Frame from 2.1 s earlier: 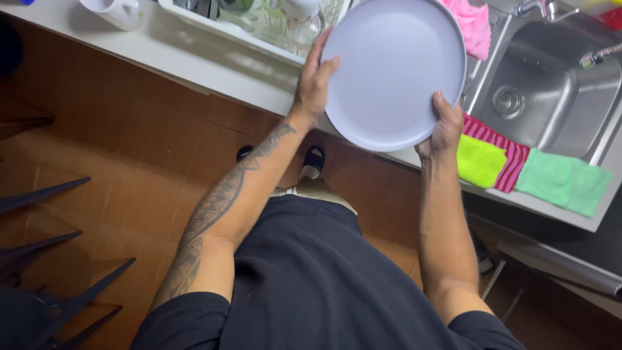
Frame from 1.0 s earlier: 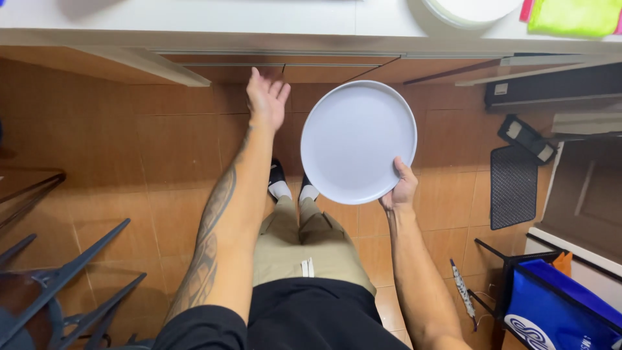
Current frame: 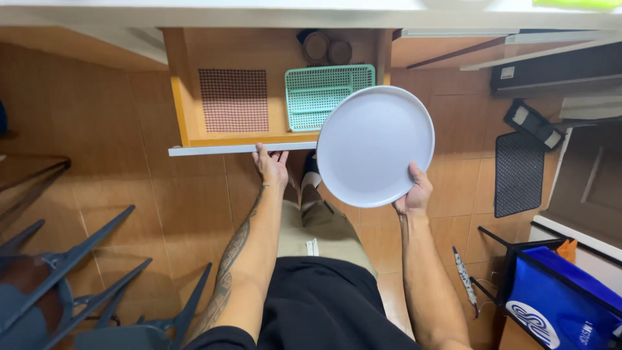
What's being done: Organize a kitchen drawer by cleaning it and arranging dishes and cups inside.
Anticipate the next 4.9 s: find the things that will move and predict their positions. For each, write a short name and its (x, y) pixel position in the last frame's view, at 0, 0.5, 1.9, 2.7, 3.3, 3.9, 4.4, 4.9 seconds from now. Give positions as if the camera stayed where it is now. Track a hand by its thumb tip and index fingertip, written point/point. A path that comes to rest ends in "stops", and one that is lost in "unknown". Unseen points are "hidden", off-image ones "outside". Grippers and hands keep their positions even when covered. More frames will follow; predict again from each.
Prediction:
lavender plate: (375, 146) (347, 152) (254, 141) (227, 114) (234, 105) (236, 82) (246, 71) (208, 87)
teal plastic cutlery tray: (328, 97) (328, 97) (335, 110) stops
stack of round wooden coasters: (327, 49) (327, 49) (327, 49) (323, 56) (325, 50) (328, 53) (339, 100) (339, 115)
left hand: (257, 145)/(253, 141) (254, 163)/(252, 161) (218, 143)/(216, 133) (189, 122)/(195, 122) (195, 107)/(202, 110) (196, 91)/(207, 91) (207, 91)/(217, 89) (175, 112)/(186, 106)
right hand: (414, 163)/(406, 149) (388, 161)/(383, 148) (332, 113)/(322, 115) (344, 63)/(342, 49) (326, 55)/(333, 36) (314, 71)/(330, 45) (330, 117)/(342, 89) (331, 133)/(336, 106)

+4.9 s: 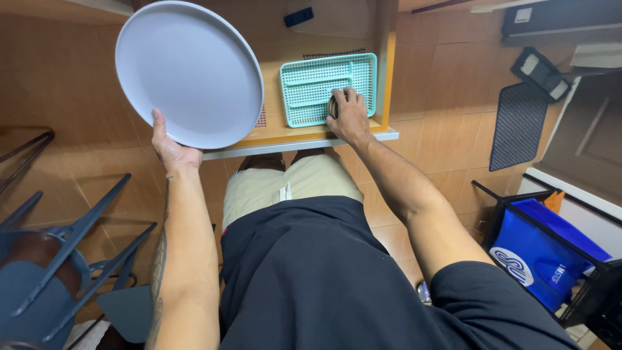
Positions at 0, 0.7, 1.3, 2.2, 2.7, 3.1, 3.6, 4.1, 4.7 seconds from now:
lavender plate: (190, 76) (173, 88) (177, 89) (180, 98) (176, 100) (172, 100) (178, 97) (176, 96) (175, 93)
stack of round wooden coasters: (336, 105) (333, 102) (350, 48) (358, 14) (358, 14) (355, 14) (354, 13) (355, 32) (354, 67)
small black clip: (298, 17) (298, 17) (298, 17) (298, 15) (305, 37) (302, 27) stops
left hand: (154, 110)/(167, 97) (143, 125)/(155, 112) (145, 122)/(157, 111) (143, 129)/(154, 117) stops
right hand: (329, 120)/(333, 90) (328, 117)/(333, 84) (342, 64)/(355, 29) (308, 37)/outside (317, 49)/(312, 24) (342, 34)/outside (346, 23)/outside (345, 44)/(360, 22) (330, 88)/(341, 56)

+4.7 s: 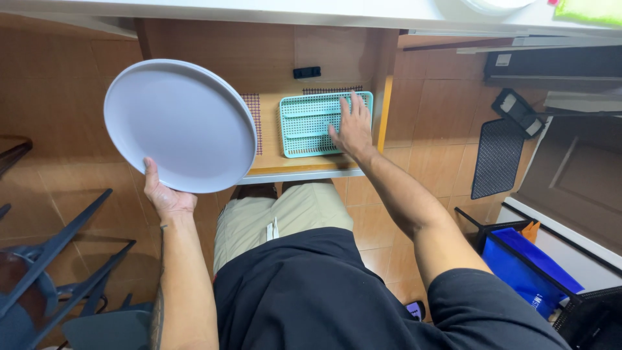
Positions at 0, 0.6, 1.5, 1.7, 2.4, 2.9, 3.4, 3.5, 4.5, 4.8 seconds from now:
lavender plate: (180, 125) (175, 132) (189, 119) (180, 121) outside outside outside outside outside outside
stack of round wooden coasters: (355, 108) (352, 135) stops
small black clip: (307, 72) (306, 70) (320, 139) stops
clear plastic lid: (332, 53) (332, 53) (328, 59) (328, 49) (353, 72) (376, 94) (354, 109) (351, 106) (331, 125) (331, 125)
left hand: (146, 160)/(157, 145) (142, 165)/(153, 152) (152, 150)/(164, 137) (146, 154)/(157, 144) outside outside unknown
right hand: (331, 126)/(344, 97) (311, 84)/(311, 63) (322, 50)/(335, 29) (327, 42)/(332, 8) (330, 98)/(331, 74) (388, 111)/(383, 93) (358, 106)/(344, 85) (342, 102)/(329, 84) outside outside

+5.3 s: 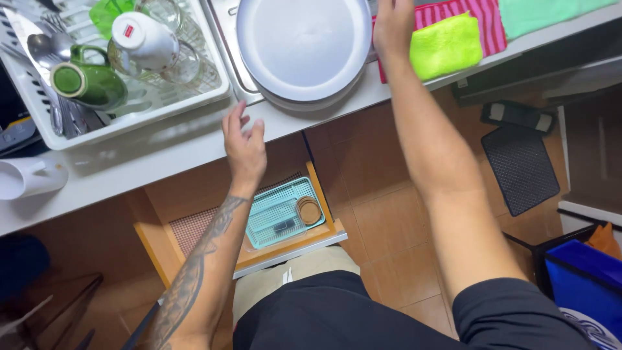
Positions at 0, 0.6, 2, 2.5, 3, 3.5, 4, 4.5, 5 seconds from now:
teal plastic cutlery tray: (282, 212) (282, 212) (282, 212) (282, 212) (282, 212) (282, 212) (271, 203) (272, 203) (254, 204)
stack of round wooden coasters: (308, 210) (308, 210) (298, 204) (302, 204) (293, 205) (283, 206) (262, 218) (259, 222) (259, 222)
clear plastic lid: (279, 216) (279, 216) (277, 201) (263, 197) (226, 208) (256, 206) (273, 201) hidden hidden
left hand: (258, 120)/(240, 101) (220, 183)/(223, 176) (249, 219)/(244, 215) (230, 220)/(232, 216) (197, 232)/(198, 228) (224, 226)/(226, 222) (241, 220)/(234, 214) (241, 220)/(236, 216) (221, 225)/(218, 217)

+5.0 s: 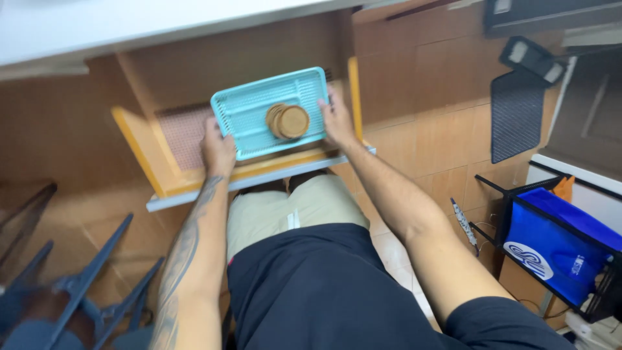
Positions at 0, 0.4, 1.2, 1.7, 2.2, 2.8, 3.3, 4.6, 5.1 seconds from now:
teal plastic cutlery tray: (271, 114) (278, 111) (382, 73) outside outside outside outside outside outside
left hand: (228, 133)/(224, 123) (232, 131)/(222, 119) (338, 65)/(334, 43) outside outside outside outside (304, 188)/(276, 185) (317, 180)/(293, 175)
right hand: (321, 100)/(323, 87) (329, 96)/(331, 92) (460, 74)/(440, 74) outside outside outside outside (359, 144)/(343, 130) outside

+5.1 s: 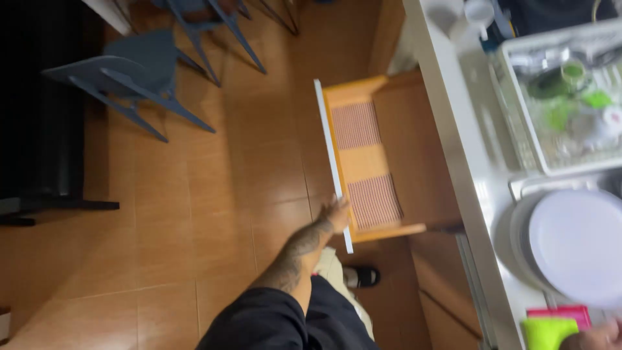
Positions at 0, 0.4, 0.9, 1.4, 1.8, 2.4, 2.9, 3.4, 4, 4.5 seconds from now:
neon yellow-green cloth: (549, 334) (549, 334) (549, 334) (549, 334) outside outside (486, 221) (461, 188) (483, 226) (435, 116)
left hand: (351, 223)/(351, 201) (381, 217)/(392, 203) (395, 214)/(395, 196) (407, 235)/(407, 218) (464, 244)/(464, 229) (419, 183)/(419, 175) (413, 128)/(422, 117) (393, 111)/(408, 91) stops

